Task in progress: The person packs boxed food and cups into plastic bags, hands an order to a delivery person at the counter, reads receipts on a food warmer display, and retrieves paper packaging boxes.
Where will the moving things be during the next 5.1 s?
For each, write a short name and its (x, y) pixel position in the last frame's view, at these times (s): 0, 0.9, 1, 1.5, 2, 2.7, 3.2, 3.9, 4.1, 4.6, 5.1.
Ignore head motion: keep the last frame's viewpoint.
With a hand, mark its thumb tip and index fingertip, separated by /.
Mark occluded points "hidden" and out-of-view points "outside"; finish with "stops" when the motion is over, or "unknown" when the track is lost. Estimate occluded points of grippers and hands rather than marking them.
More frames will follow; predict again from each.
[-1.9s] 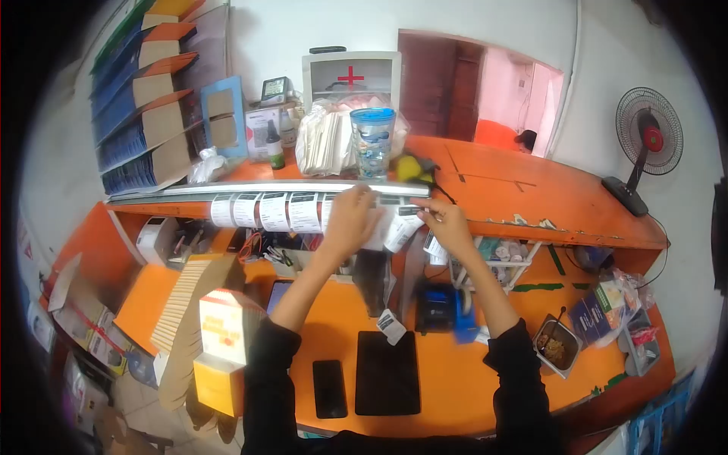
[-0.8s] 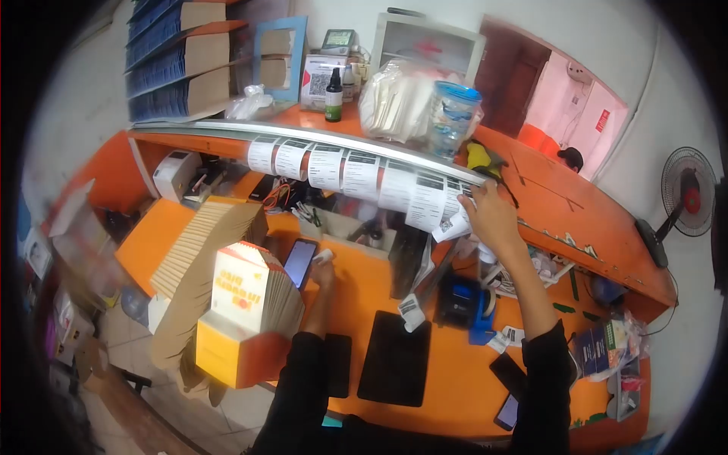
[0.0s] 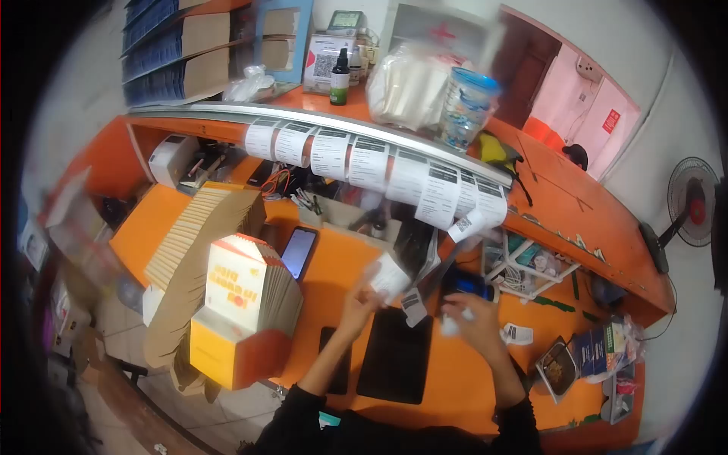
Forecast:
long white printed receipt: (389, 276) (450, 375) (449, 376) (447, 370) (454, 370) (504, 359) (488, 385) (449, 395) (443, 397) (379, 372) (315, 383)
small white receipt slip: (453, 322) (472, 342) (471, 351) (458, 371) hidden hidden hidden hidden hidden hidden hidden
curled white receipt: (501, 340) (501, 340) (501, 340) (501, 340) (501, 340) (508, 355) (500, 355) (461, 389) (462, 393) (443, 377) (277, 207)
left hand: (384, 288)/(381, 269) (434, 374)/(438, 341) (434, 378)/(435, 344) (436, 374)/(428, 343) (448, 367)/(451, 351) (498, 362)/(501, 346) (479, 368)/(476, 364) (451, 367)/(447, 363) (448, 372)/(440, 369) (383, 331)/(376, 342) (321, 348)/(323, 361)
right hand: (447, 306)/(449, 292) (466, 357)/(488, 321) (464, 365)/(487, 325) (447, 376)/(464, 346) (447, 383)/(451, 364) (503, 365)/(514, 353) (501, 363)/(519, 356) (453, 378)/(456, 372) (449, 376)/(451, 369) (446, 363)/(449, 360) (264, 180)/(270, 173)

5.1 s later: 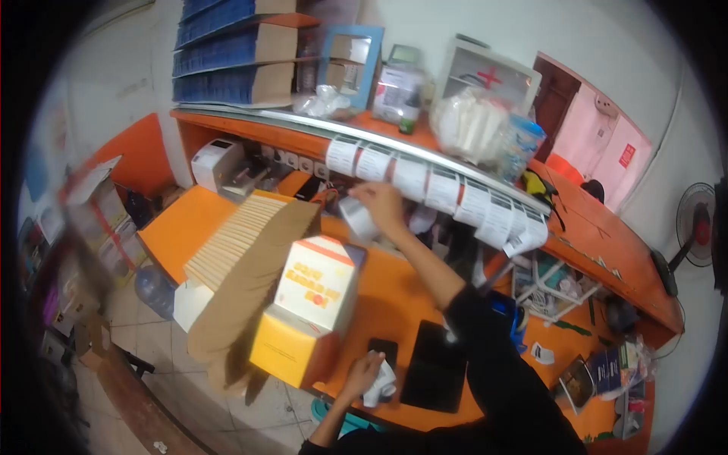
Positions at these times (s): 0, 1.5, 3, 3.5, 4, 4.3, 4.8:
long white printed receipt: (379, 382) (487, 409) hidden hidden hidden hidden hidden
left hand: (381, 352)/(379, 366) (505, 384)/(503, 388) unknown
right hand: (350, 191)/(354, 186) (486, 408)/(501, 386) unknown

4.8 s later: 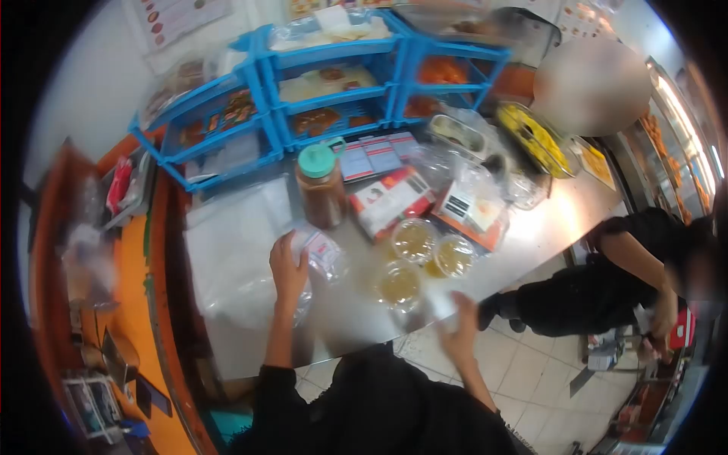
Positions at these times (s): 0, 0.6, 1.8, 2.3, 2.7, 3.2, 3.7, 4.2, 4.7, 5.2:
lidded cup of yellow drink: (398, 284) (464, 314) (512, 252) (510, 251) (509, 251) (508, 251) (508, 251) (510, 250) (508, 255) (385, 321)
small clear plastic bag: (438, 166) (438, 166) (438, 166) (437, 165) (442, 143) (416, 276) (439, 283) (426, 306) (387, 305) (379, 337)
left hand: (305, 244)/(296, 232) (375, 258)/(372, 231) (249, 246)/(251, 240) (274, 245)/(277, 238) (304, 256)/(305, 246) (413, 267)/(421, 247) (436, 274)/(434, 266) (410, 293)/(407, 290) (372, 309)/(361, 300) (346, 336)/(347, 321)
right hand: (436, 315)/(454, 293) (453, 322)/(465, 308) (509, 252)/(514, 243) (428, 169)/(437, 156) (449, 151)/(451, 148) (431, 286)/(436, 276) (471, 297)/(476, 287) (504, 263)/(523, 240) (507, 261)/(523, 249) (418, 316)/(403, 284)

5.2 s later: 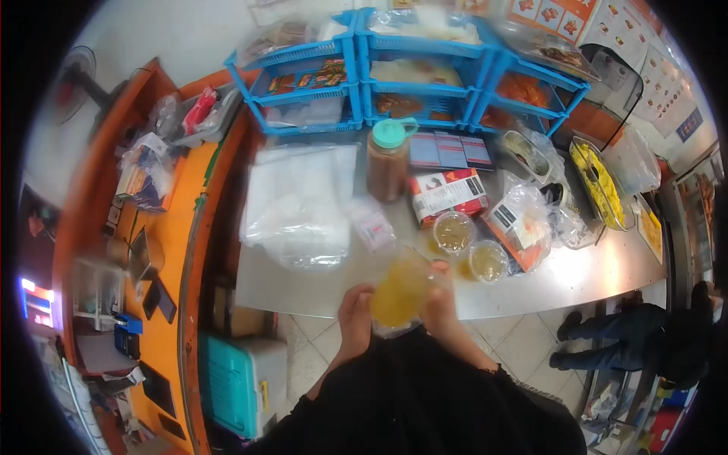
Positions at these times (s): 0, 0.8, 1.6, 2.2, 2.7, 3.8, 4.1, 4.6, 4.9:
lidded cup of yellow drink: (403, 291) (392, 299) (395, 312) (388, 309) (392, 308) (391, 314) (394, 310) stops
left hand: (363, 292)/(369, 280) (370, 299)/(350, 255) (354, 297)/(379, 271) (405, 314)/(407, 288) (392, 296)/(389, 291) (379, 298)/(381, 300) (365, 318)/(372, 316) (376, 294)/(375, 289) (381, 294)/(374, 286)
right hand: (433, 292)/(431, 262) (399, 335)/(387, 293) (446, 308)/(448, 302) (419, 319)/(401, 312) (408, 290)/(404, 280) (390, 286)/(383, 284) (409, 275)/(411, 276) (405, 281)/(399, 269) (401, 279)/(405, 279)

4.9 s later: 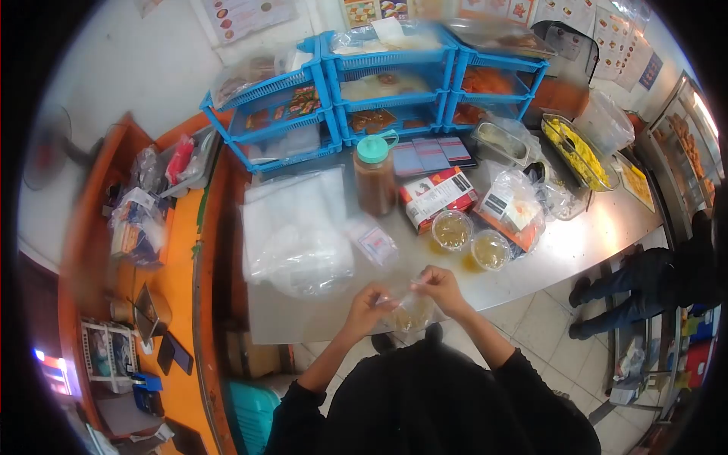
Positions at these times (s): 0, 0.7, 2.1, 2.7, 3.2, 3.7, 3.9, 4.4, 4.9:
lidded cup of yellow drink: (412, 312) (403, 314) (560, 312) (552, 242) stops
small clear plastic bag: (408, 305) (407, 306) (575, 305) (556, 230) stops
left hand: (397, 302)/(388, 296) (405, 290)/(402, 276) (498, 243)/(508, 208) (506, 169)/(503, 165) (546, 180)/(547, 176) (564, 214)/(546, 191) (562, 212)/(543, 183) (555, 207)/(544, 182) (543, 197)/(537, 191)
right hand: (412, 284)/(416, 283) (409, 292)/(418, 290) (583, 281)/(586, 256) (549, 199)/(549, 194) (573, 196)/(571, 183) (566, 214)/(565, 187) (563, 208)/(562, 180) (566, 187)/(551, 178) (551, 193)/(543, 191)

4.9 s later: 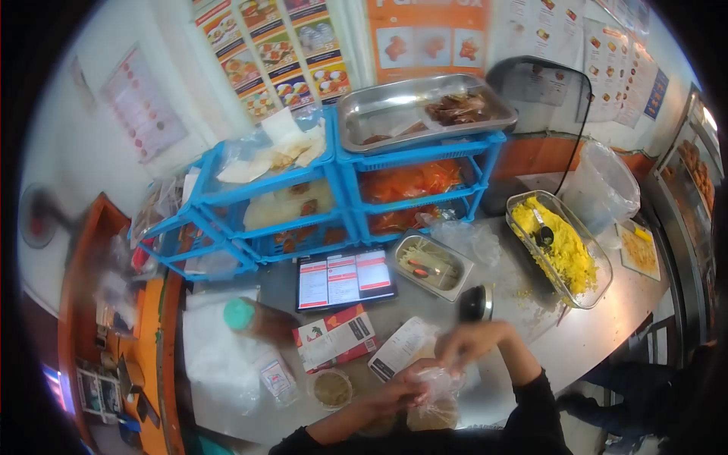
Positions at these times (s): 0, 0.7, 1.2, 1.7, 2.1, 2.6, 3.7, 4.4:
clear bag holding an orange food box: (412, 358) (419, 362) (434, 378) (435, 383) (440, 384) (449, 380) (432, 369) (430, 367)
left hand: (426, 388)/(437, 363) (424, 365)/(432, 345) (434, 365)/(439, 337) (439, 381)/(442, 349) (452, 402)/(449, 352) (446, 402)/(466, 354) (459, 388)/(460, 384) (462, 388)/(461, 386)
right hand: (455, 370)/(444, 365) (422, 250)/(425, 243) (503, 371)/(503, 358) (491, 385)/(493, 371) (484, 383)/(489, 371) (438, 398)/(431, 393) (472, 387)/(475, 384) (471, 390)/(473, 386)

